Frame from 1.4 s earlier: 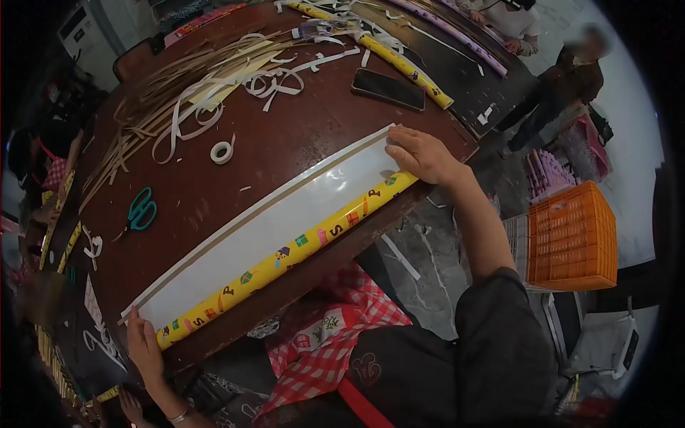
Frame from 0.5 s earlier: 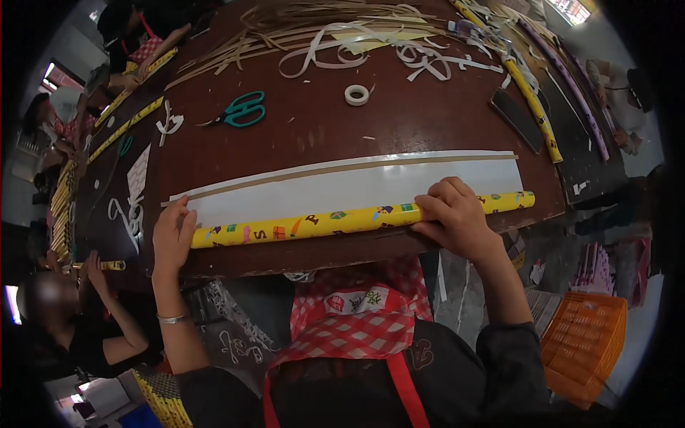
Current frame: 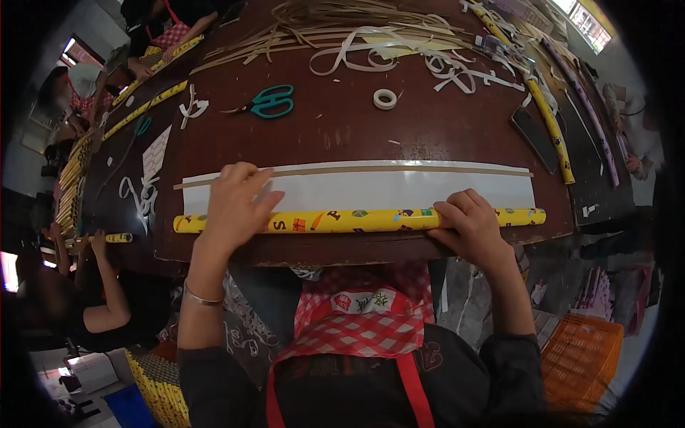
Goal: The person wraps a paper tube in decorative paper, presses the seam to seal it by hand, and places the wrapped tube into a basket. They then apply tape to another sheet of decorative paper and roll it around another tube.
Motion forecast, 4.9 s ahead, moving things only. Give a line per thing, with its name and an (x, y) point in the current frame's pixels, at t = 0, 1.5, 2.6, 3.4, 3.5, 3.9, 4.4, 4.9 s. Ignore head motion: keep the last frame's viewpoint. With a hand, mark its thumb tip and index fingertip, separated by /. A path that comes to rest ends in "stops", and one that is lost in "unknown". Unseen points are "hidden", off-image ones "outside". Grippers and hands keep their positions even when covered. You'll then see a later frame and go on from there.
yellow patterned paper-wrapped tube: (353, 220) (366, 242) (325, 250) (343, 241) (351, 238) (392, 233) (400, 216) (402, 217)
left hand: (273, 188)/(263, 169) (281, 261)/(275, 234) (288, 269)/(279, 247) (282, 267)/(269, 243) (277, 263)/(266, 240) (265, 253)/(256, 233) (267, 237)/(251, 216) (265, 239)/(247, 219)
right hand: (435, 234)/(438, 208) (428, 256)/(434, 224) (375, 259)/(382, 197) (430, 244)/(435, 218) (437, 237)/(448, 220) (433, 244)/(448, 226) (432, 230)/(445, 207) (432, 233)/(450, 212)

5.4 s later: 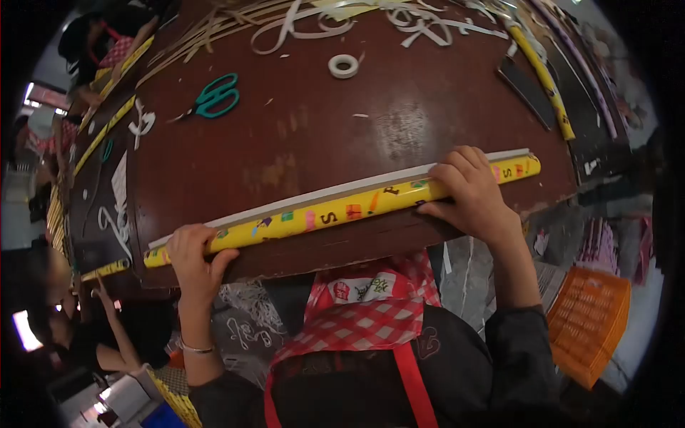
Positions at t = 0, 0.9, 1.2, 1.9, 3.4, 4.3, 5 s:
yellow patterned paper-wrapped tube: (337, 212) (323, 223) (330, 238) (323, 215) (287, 200) stops
left hand: (239, 252)/(212, 230) (237, 260)/(215, 239) (243, 274)/(223, 253) (245, 236)/(241, 221) (219, 231)/(198, 201) (169, 242)/(155, 231) (170, 242)/(158, 236)
right hand: (426, 209)/(433, 175) (432, 214)/(441, 184) (428, 227)/(435, 198) (398, 211)/(399, 182) (367, 198)/(355, 167) stops

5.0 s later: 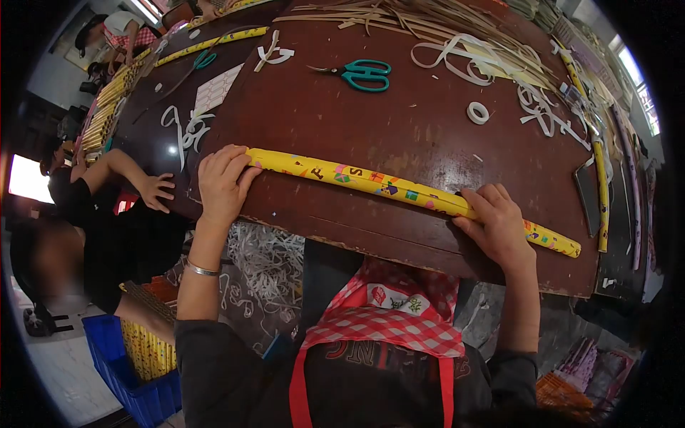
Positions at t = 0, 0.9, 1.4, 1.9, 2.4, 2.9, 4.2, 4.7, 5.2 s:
yellow patterned paper-wrapped tube: (400, 189) (403, 190) (403, 192) (401, 191) (407, 196) (423, 200) (424, 199) (421, 200) (418, 197)
left hand: (256, 169)/(249, 156) (316, 189)/(293, 141) (249, 159)/(249, 152) (251, 176)/(251, 156) (288, 180)/(271, 143) (403, 254)/(417, 193) (360, 200)/(363, 184) (360, 198)/(368, 184) (367, 201)/(370, 182)

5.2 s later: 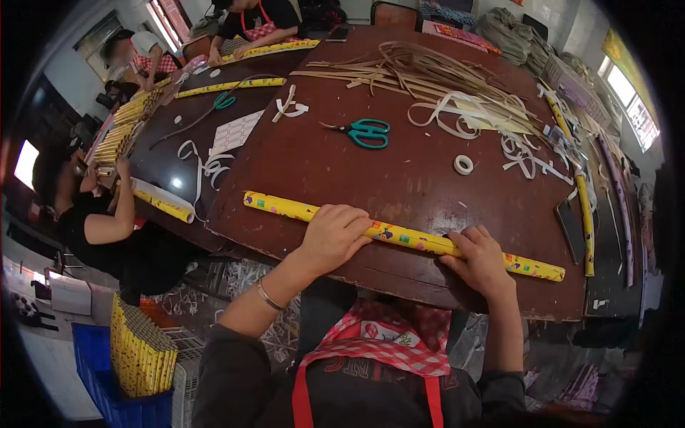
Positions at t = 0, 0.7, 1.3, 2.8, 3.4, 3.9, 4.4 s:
yellow patterned paper-wrapped tube: (409, 239) (401, 231) (386, 225) (402, 195) (403, 200) (411, 204) (414, 220)
left hand: (366, 242)/(368, 225) (367, 236)/(373, 217) (363, 231)/(360, 221) (407, 203)/(404, 199) (413, 211)/(408, 199) (404, 218)/(409, 201) (392, 184)/(392, 185)
right hand: (446, 261)/(452, 238) (414, 248)/(412, 222) (381, 238)/(376, 217) (431, 220)/(430, 199) (434, 223)/(433, 199) (429, 224)/(432, 202) (417, 238)/(419, 212)

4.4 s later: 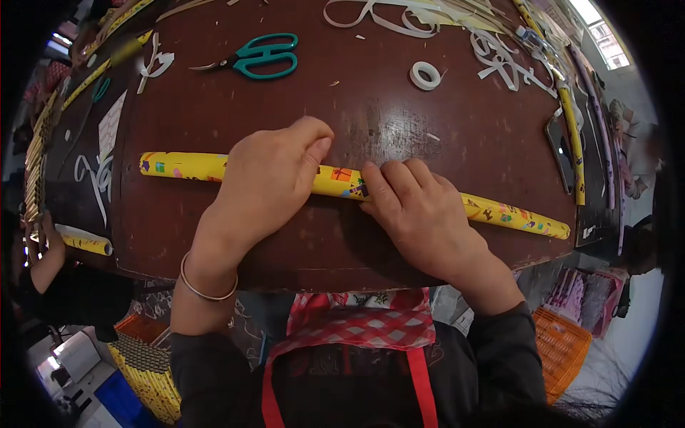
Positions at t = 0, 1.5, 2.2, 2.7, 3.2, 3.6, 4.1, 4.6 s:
yellow patterned paper-wrapped tube: (366, 186) (425, 191) (437, 212) (449, 215) (458, 215) (459, 216) (478, 219) (473, 216)
left hand: (316, 136)/(316, 134) (334, 196)/(355, 164) (401, 227)/(433, 196) (420, 228)/(454, 210) (449, 229)/(473, 218) (447, 229)/(467, 219) (463, 238)/(493, 224) (452, 227)/(482, 204)
right hand: (374, 207)/(371, 169) (452, 227)/(459, 195) (478, 233)/(490, 209) (475, 231)/(491, 209) (474, 232)/(491, 209) (473, 232)/(491, 211) (473, 233)/(488, 210) (506, 237)/(526, 213)

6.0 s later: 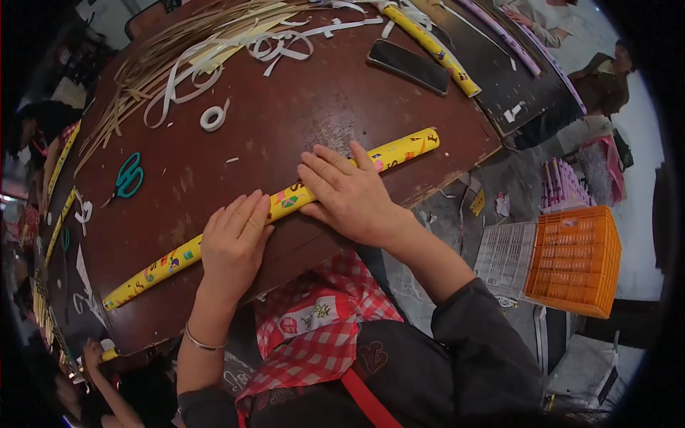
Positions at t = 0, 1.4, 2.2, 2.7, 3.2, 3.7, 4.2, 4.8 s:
yellow patterned paper-wrapped tube: (273, 207) (248, 221) (223, 233) (229, 232) (214, 239) (204, 246) (209, 243) (212, 243)
left hand: (265, 228)/(265, 198) (242, 238)/(237, 225) (279, 241)/(253, 200) (202, 274)/(177, 247) (207, 272)/(179, 248) (209, 279)/(169, 257) (175, 276)/(158, 264) (174, 279)/(159, 274)
right hand: (307, 210)/(302, 171) (310, 206)/(302, 169) (314, 203)/(301, 168) (315, 203)/(302, 166) (247, 244)/(223, 209) (216, 254)/(191, 232) stops

